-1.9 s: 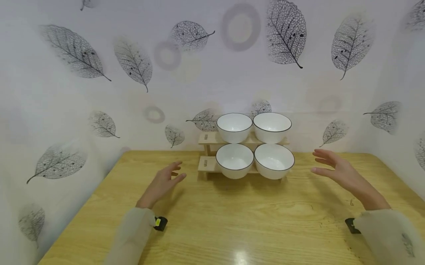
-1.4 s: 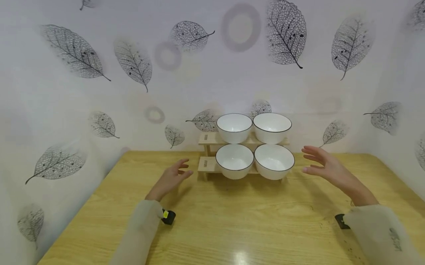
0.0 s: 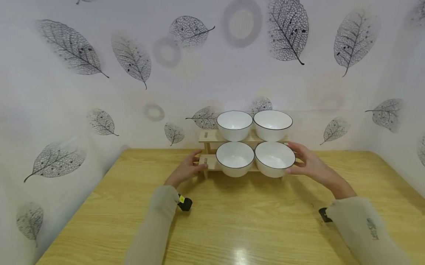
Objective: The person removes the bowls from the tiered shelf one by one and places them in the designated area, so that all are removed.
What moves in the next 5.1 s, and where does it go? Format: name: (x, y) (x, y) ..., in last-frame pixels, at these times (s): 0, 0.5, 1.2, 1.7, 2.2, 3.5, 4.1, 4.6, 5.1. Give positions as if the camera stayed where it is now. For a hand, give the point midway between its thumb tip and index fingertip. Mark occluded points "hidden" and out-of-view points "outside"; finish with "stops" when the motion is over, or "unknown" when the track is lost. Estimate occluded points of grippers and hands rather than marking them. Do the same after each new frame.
white bowl with dark rim: (275, 159) (275, 159) (275, 159) (275, 159) (278, 160) (278, 173) (269, 180) (255, 184) (245, 188)
right hand: (287, 156) (283, 156) (278, 156) (277, 156) (283, 158) (284, 172) (275, 179) (261, 183) (250, 185)

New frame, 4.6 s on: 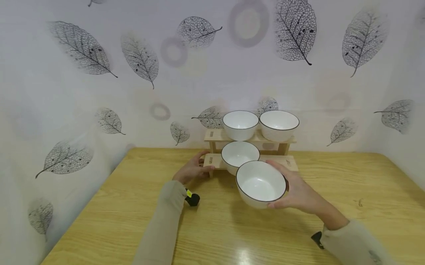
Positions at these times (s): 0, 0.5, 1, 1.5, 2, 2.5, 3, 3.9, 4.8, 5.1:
white bowl with dark rim: (261, 184) (251, 188) (241, 191) (231, 200) (225, 208) (217, 207) stops
right hand: (267, 183) (256, 185) (246, 189) (236, 195) (230, 202) (224, 203) (232, 199) (267, 165) (258, 157) (256, 157)

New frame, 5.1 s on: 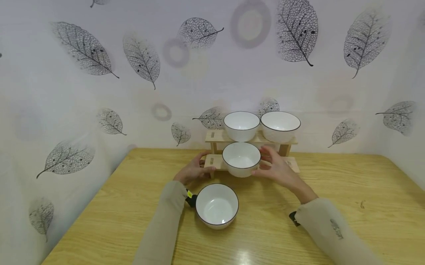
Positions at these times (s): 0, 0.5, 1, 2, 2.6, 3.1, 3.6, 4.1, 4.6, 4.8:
white bowl with dark rim: (241, 159) (241, 159) (241, 159) (241, 158) (241, 158) (248, 161) (256, 166) (259, 172) (264, 177) (265, 180)
right hand: (257, 158) (248, 157) (245, 156) (244, 155) (244, 156) (251, 159) (261, 162) (264, 170) (268, 176) (270, 178)

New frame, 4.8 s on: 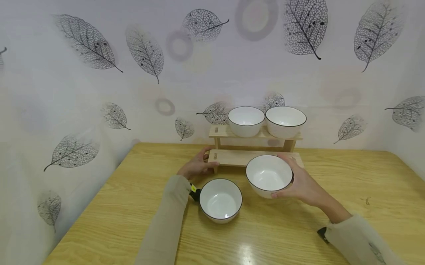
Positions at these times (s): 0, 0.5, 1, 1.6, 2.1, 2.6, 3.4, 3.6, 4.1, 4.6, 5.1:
white bowl with dark rim: (270, 176) (270, 182) (269, 188) (269, 197) (269, 205) (265, 210) (263, 199) stops
right hand: (275, 174) (276, 179) (276, 185) (276, 194) (275, 203) (273, 209) (276, 194) (279, 184) (292, 155) (300, 143) (303, 136)

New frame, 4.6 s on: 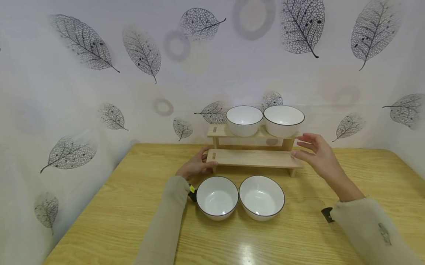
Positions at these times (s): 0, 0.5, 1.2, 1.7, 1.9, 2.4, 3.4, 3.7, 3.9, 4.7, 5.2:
white bowl with dark rim: (284, 121) (284, 121) (284, 121) (284, 121) (284, 121) (284, 121) (283, 121) (284, 121) (286, 121) (295, 126) (298, 132)
right hand: (298, 142) (301, 135) (299, 127) (296, 123) (294, 121) (288, 118) (287, 117) (286, 117) (288, 118) (300, 122) (305, 129)

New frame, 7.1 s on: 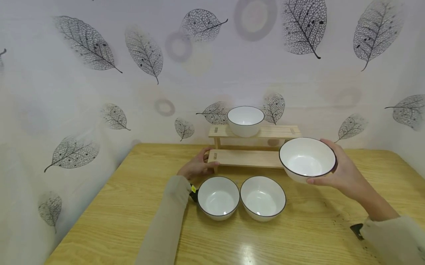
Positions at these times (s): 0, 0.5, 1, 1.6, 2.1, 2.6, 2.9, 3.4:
white bowl with dark rim: (307, 160) (310, 169) (311, 176) (313, 185) (313, 192) (315, 198) (314, 202) (312, 202)
right hand: (316, 159) (318, 168) (321, 174) (322, 183) (322, 189) (322, 192) (323, 200) (322, 169)

